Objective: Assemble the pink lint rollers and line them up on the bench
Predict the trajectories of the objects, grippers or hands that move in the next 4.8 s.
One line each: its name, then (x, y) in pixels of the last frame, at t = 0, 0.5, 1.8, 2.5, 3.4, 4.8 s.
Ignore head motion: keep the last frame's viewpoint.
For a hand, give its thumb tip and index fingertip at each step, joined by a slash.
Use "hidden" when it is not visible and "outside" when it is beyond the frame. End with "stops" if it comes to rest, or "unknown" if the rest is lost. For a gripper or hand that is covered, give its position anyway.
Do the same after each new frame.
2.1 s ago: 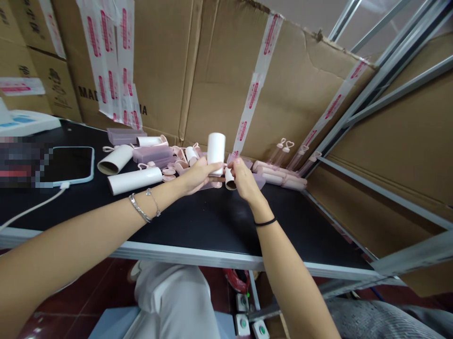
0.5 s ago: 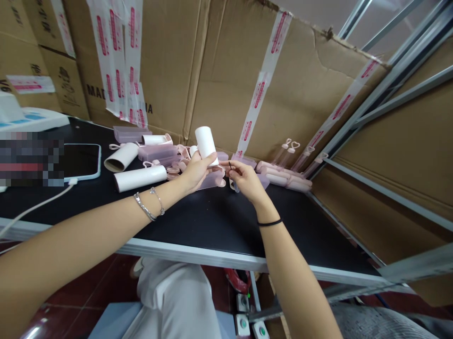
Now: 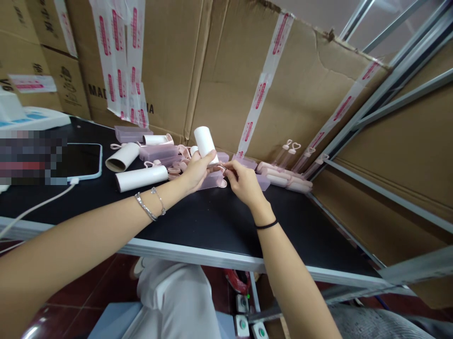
white paper roll: (205, 144) (207, 143) (234, 199) (221, 189) stops
pink roller frame: hidden hidden (211, 165) (211, 165) (210, 128) (206, 153)
left hand: (217, 151)/(213, 153) (220, 152)/(211, 151) (231, 210)/(242, 192) (203, 166)/(200, 162) (218, 147)/(215, 132) (216, 154)/(211, 154)
right hand: (228, 173)/(220, 167) (229, 178)/(223, 180) (250, 165)/(247, 169) (225, 184)/(223, 183) (227, 162)/(222, 163) (238, 165)/(231, 164)

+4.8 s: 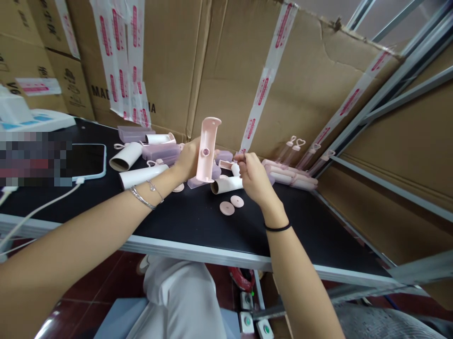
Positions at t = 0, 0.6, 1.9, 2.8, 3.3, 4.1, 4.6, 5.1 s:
pink roller frame: (207, 151) (214, 160) (217, 165) (217, 168) (218, 168) (218, 169) (215, 171) (218, 167)
left hand: (218, 152)/(213, 152) (217, 159)/(216, 158) (217, 161)/(217, 159) (209, 163)/(207, 166) (214, 160)/(212, 162) (215, 164)/(212, 166) (212, 167)/(208, 169) (215, 168)/(218, 165)
right hand: (241, 162)/(234, 162) (221, 173)/(217, 174) (224, 176)/(217, 173) (221, 175)/(217, 182) (224, 171)/(220, 180) (223, 178)/(220, 183) (219, 181)/(217, 184) (227, 172)/(224, 177)

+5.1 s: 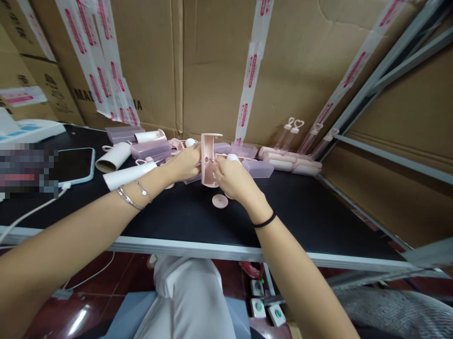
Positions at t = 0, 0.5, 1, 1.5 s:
right hand: (215, 164)/(214, 170) (211, 166)/(214, 174) (207, 169)/(210, 174) (214, 173)/(212, 175)

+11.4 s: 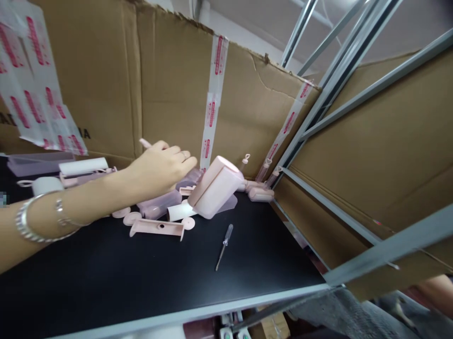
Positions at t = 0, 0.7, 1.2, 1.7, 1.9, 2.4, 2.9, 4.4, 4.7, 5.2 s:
pink lint roller with cover: (214, 187) (178, 191) (206, 180) (209, 185) (210, 187) (167, 196) (177, 208) hidden (180, 208) (181, 214)
small screwdriver: (224, 246) (224, 246) (224, 246) (224, 246) (224, 246) (224, 246) (224, 246) (108, 172) (201, 197) (198, 196)
left hand: (184, 171)/(186, 172) (144, 193)/(148, 190) (174, 247)/(186, 228) (152, 206)/(161, 204) (144, 200)/(154, 194) (167, 215)/(167, 198) (161, 221)/(163, 213) unknown

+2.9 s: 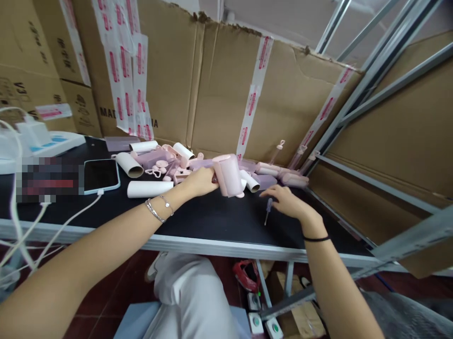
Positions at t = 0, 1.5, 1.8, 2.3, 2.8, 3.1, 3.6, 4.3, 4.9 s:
pink lint roller with cover: (228, 175) hidden (227, 178) (231, 179) (228, 174) (226, 167) (227, 158) (231, 164) (218, 173)
small screwdriver: (268, 209) (202, 129) (249, 165) (247, 163) (236, 175) (229, 182) (216, 196) hidden hidden
right hand: (274, 202)/(263, 195) (201, 142)/(199, 140) (241, 164)/(241, 168) (240, 161)/(239, 171) unknown

